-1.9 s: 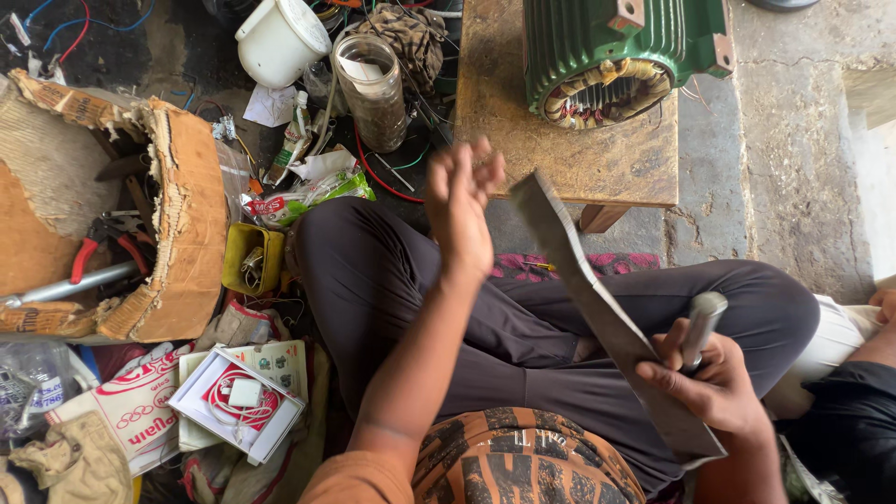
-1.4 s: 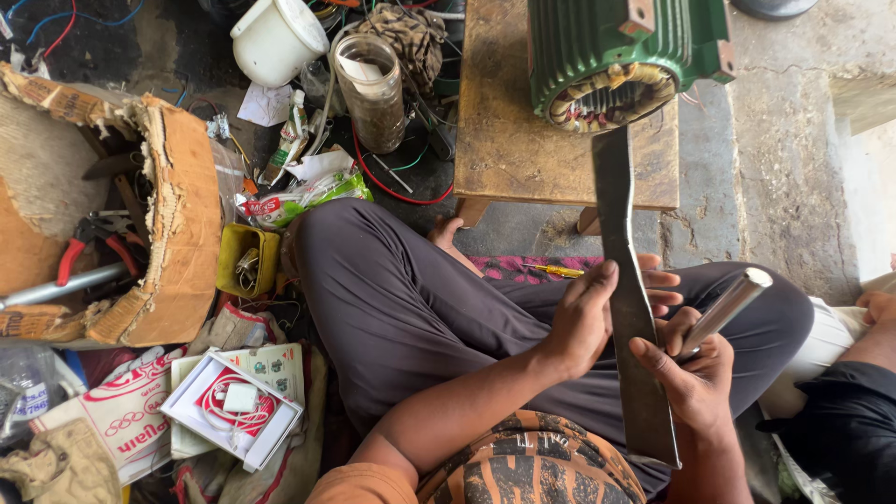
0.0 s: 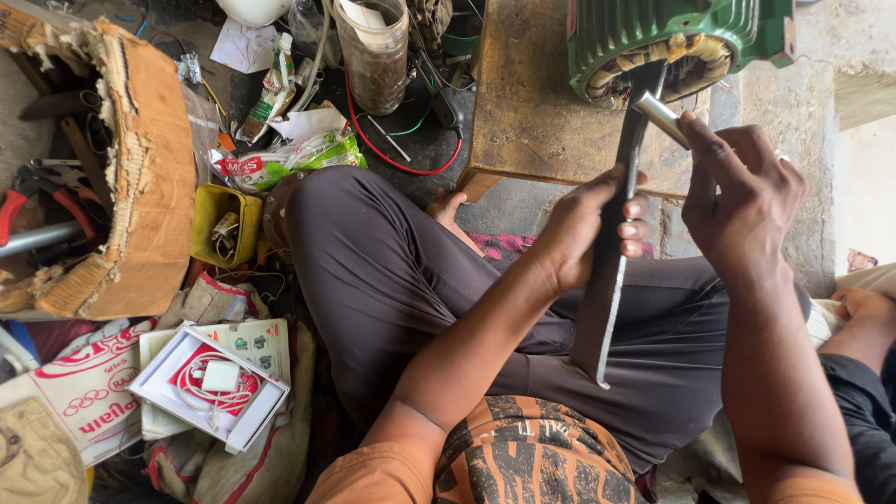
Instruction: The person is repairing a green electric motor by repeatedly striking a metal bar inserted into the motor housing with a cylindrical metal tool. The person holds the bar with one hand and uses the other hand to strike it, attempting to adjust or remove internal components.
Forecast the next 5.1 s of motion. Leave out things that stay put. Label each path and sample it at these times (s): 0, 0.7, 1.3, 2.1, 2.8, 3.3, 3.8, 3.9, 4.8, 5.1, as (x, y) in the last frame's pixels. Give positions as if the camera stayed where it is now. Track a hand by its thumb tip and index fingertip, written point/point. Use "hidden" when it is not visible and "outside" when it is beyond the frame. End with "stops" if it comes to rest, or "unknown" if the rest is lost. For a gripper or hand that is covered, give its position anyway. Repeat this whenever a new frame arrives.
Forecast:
long flat dark metal bar: (612, 231) (611, 224) (611, 220) (643, 222) (664, 240) stops
shiny cylindrical metal rod: (685, 134) (729, 123) (729, 116) (700, 126) (702, 131) (696, 124) (693, 123) (693, 123) (768, 139) (700, 138)
left hand: (619, 173)/(641, 184) (621, 165)/(636, 176) (621, 166)/(633, 173) (640, 158)/(658, 175) (658, 182)/(671, 191) (657, 175)/(673, 188) (656, 174)/(670, 186) (656, 173)/(671, 186) (666, 184)/(675, 188) (655, 179)/(670, 199)
right hand: (702, 149)/(686, 121) (763, 148)/(743, 132) (748, 130)/(732, 109) (727, 141)/(715, 126) (722, 144)/(709, 117) (718, 141)/(707, 114) (718, 139)/(704, 113) (720, 139)/(704, 113) (776, 153)/(790, 108) (720, 144)/(716, 119)

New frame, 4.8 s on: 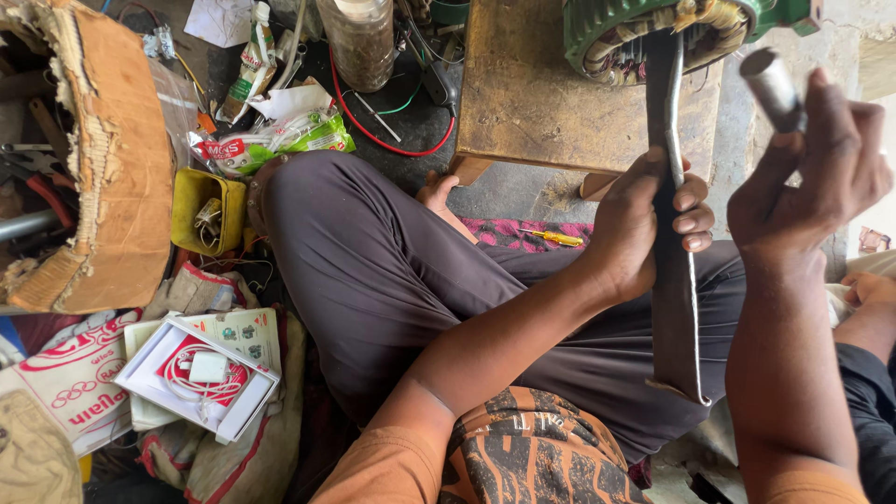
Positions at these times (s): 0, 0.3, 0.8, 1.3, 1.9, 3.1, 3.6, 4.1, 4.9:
shiny cylindrical metal rod: (785, 113) (710, 112) (703, 125) (705, 122) (739, 111) (797, 106) (707, 117) (733, 105) (772, 95)
left hand: (670, 163)/(681, 167) (659, 158)/(675, 179) (661, 175)/(681, 198) stops
right hand: (793, 129)/(813, 78) (731, 118)/(729, 90) (717, 143)/(715, 106) (722, 142)/(715, 103) (755, 119)/(751, 86) (808, 126)/(833, 77) (736, 125)/(724, 98) (761, 123)/(752, 85) (781, 118)/(791, 73)

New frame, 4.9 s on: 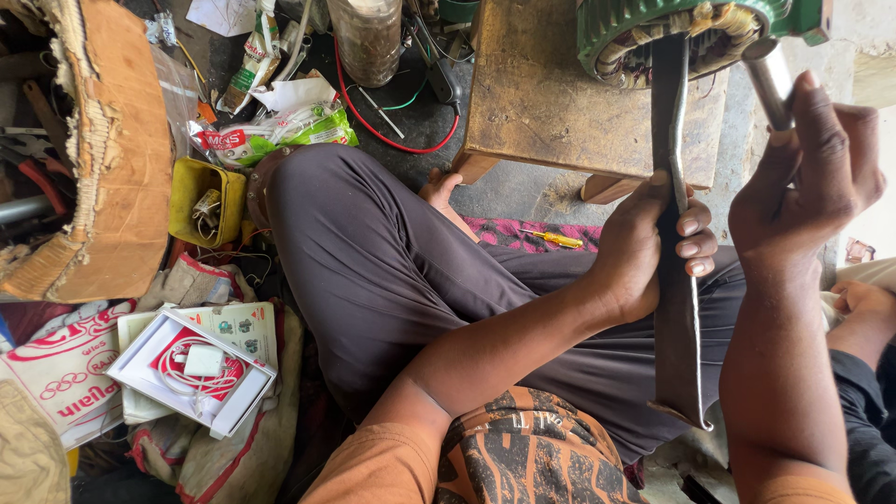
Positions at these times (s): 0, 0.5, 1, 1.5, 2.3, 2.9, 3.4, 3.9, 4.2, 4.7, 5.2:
long flat dark metal bar: (673, 230) (672, 228) (669, 231) (670, 229) (670, 228) (668, 229) (672, 230) (675, 234) (681, 236) (671, 237) (637, 250)
shiny cylindrical metal rod: (781, 104) (780, 102) (744, 106) (760, 101) (746, 97) (709, 101) (760, 91) (728, 101) (766, 96) (758, 102) (683, 112)
left hand: (666, 174)/(685, 199) (663, 172)/(683, 197) (662, 171)/(681, 200) (663, 168)/(682, 199) (663, 169)/(679, 200) (669, 175)/(686, 197) (662, 170)/(682, 196) (668, 173)/(691, 197) (668, 177)/(685, 202) (658, 172)/(675, 201) (633, 178)/(643, 197)
right hand: (789, 126)/(800, 83) (790, 131)/(805, 82) (760, 125)/(747, 91) (785, 130)/(782, 81) (779, 117)/(767, 78) (735, 121)/(725, 89) (779, 120)/(774, 77) (756, 119)/(745, 87) (787, 125)/(789, 81) (781, 125)/(773, 90) (729, 124)/(692, 106)

